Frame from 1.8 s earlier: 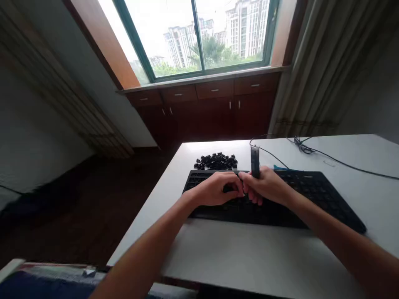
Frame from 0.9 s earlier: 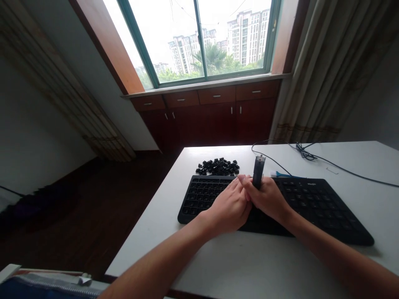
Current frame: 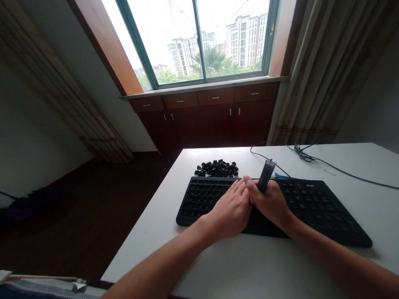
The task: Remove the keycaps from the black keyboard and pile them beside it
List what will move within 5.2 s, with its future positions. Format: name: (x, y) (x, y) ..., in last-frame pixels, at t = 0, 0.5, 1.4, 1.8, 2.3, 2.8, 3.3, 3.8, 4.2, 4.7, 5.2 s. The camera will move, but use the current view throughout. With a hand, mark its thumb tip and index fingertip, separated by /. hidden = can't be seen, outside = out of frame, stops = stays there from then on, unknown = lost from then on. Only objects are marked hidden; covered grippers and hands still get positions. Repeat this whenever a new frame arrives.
dark keycap puller with wire loop: (262, 184) (263, 184) (264, 184) (264, 184) (259, 184) (259, 181) (258, 182) (257, 179) (263, 179) (258, 177) (254, 175)
left hand: (252, 204)/(262, 184) (253, 203)/(264, 185) (254, 204)/(266, 184) (253, 203)/(265, 185) (252, 202)/(263, 186) (252, 204)/(263, 191) (253, 201)/(263, 188) (254, 200)/(262, 191) (255, 201)/(261, 200) (256, 203)/(255, 207) (248, 200)/(248, 199)
right hand: (245, 179)/(253, 199) (245, 178)/(254, 199) (245, 177)/(255, 199) (245, 177)/(254, 198) (240, 184)/(253, 204) (238, 189)/(253, 209) (240, 187)/(252, 205) (242, 184)/(251, 201) (245, 190)/(255, 204) (242, 186)/(256, 201) (244, 179)/(252, 194)

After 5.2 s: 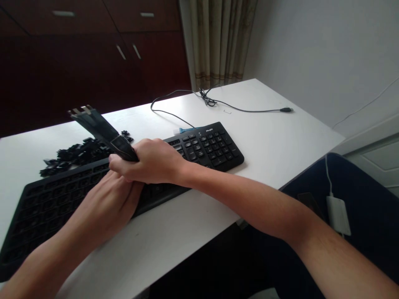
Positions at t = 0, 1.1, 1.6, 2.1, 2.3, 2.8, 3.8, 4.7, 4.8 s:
dark keycap puller with wire loop: (122, 148) (128, 153) (134, 145) (136, 149) (139, 152) (141, 151) (135, 159) stops
left hand: (140, 179)/(147, 176) (139, 184)/(152, 173) (140, 176)/(149, 155) (136, 191)/(140, 172) (128, 194)/(141, 180) (126, 190)/(139, 179) (123, 190)/(135, 181) (131, 195)/(123, 187) (131, 196)/(124, 187)
right hand: (95, 163)/(131, 174) (112, 162)/(134, 176) (117, 153)/(139, 168) (117, 158)/(138, 178) (121, 162)/(140, 179) (118, 162)/(145, 172) (116, 172)/(139, 177) (123, 171)/(135, 179) (122, 171)/(135, 179)

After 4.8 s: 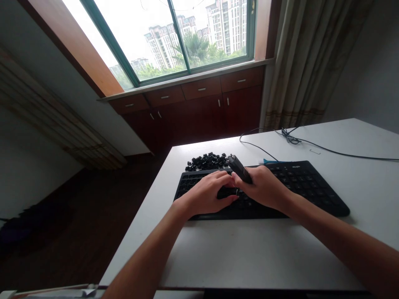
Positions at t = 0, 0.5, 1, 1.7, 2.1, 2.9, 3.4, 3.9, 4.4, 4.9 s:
left hand: (237, 198)/(234, 190) (233, 192)/(236, 190) (233, 192)/(236, 190) (235, 193)/(235, 190) (233, 193)/(235, 192) (233, 193)/(235, 191) (235, 195)/(234, 192) (242, 198)/(241, 196) (243, 200)/(249, 174) (240, 197)/(249, 172)
right hand: (236, 179)/(241, 187) (236, 179)/(243, 188) (234, 181)/(242, 188) (233, 177)/(241, 185) (234, 180)/(239, 184) (233, 179)/(236, 184) (226, 179)/(238, 194) (225, 178)/(239, 197) (227, 177)/(234, 194) (230, 173)/(237, 188)

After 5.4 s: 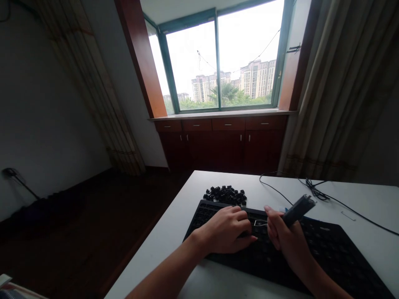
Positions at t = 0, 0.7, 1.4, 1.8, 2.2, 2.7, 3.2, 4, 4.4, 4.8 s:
dark keycap puller with wire loop: (290, 217) (292, 216) (290, 216) (290, 216) (291, 215) (295, 207) (284, 204) (275, 206) (272, 206) (268, 204)
black keycap: hidden (224, 200) (214, 198) (214, 198) hidden hidden hidden hidden hidden hidden
left hand: (256, 243)/(248, 235) (232, 201)/(232, 197) (223, 197)/(223, 196) (225, 197)/(222, 197) (232, 199)/(232, 199) (255, 228)/(255, 220) (257, 223)/(258, 221) (261, 227)/(260, 218) stops
right hand: (265, 206)/(275, 234) (266, 204)/(272, 231) (263, 207)/(272, 234) (263, 207)/(272, 235) (265, 204)/(267, 228) (271, 197)/(273, 217) (266, 202)/(274, 221) (262, 203)/(275, 222) (260, 203)/(270, 221) (259, 204)/(268, 220)

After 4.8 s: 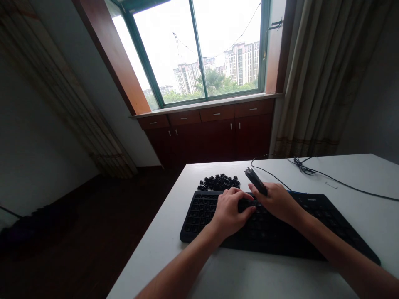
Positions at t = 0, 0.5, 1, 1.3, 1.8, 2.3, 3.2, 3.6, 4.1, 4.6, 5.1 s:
dark keycap puller with wire loop: (259, 186) (258, 185) (260, 184) (260, 182) (263, 182) (263, 182) (268, 189) (282, 189) (282, 190) (280, 190) (282, 185)
left hand: (256, 209)/(254, 200) (256, 209)/(255, 201) (256, 208)/(255, 202) (256, 209)/(255, 201) (257, 210)/(255, 201) (253, 212)/(255, 200) (261, 205)/(263, 188) (251, 208)/(249, 199) (218, 180)/(220, 178) (219, 180)/(218, 179) (233, 184)/(236, 180)
right hand: (250, 187)/(260, 200) (249, 188)/(257, 198) (250, 187)/(257, 198) (250, 183)/(259, 194) (253, 183)/(259, 196) (249, 185)/(256, 202) (254, 185)/(257, 201) (260, 183)/(268, 205) (259, 185)/(268, 207) (258, 184)/(267, 207) (259, 182)/(269, 204)

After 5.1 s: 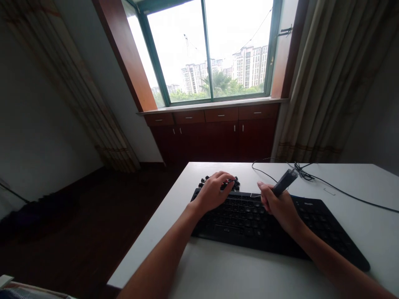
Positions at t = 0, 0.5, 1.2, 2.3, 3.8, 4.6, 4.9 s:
dark keycap puller with wire loop: (280, 187) (277, 191) (270, 193) (262, 192) (289, 190) (287, 189) (286, 189)
black keycap: hidden hidden hidden hidden (254, 200) (219, 178) (203, 177)
left hand: (233, 183)/(236, 180) (257, 203)/(260, 200) (251, 217)/(255, 201) (248, 217)/(253, 208) (257, 206)/(259, 199) (227, 176)/(227, 175) (209, 175)/(208, 176)
right hand: (258, 183)/(266, 204) (257, 186)/(261, 205) (252, 191)/(260, 210) (249, 190)/(254, 208) (266, 182)/(270, 203) (263, 183)/(268, 202) (262, 182)/(268, 202)

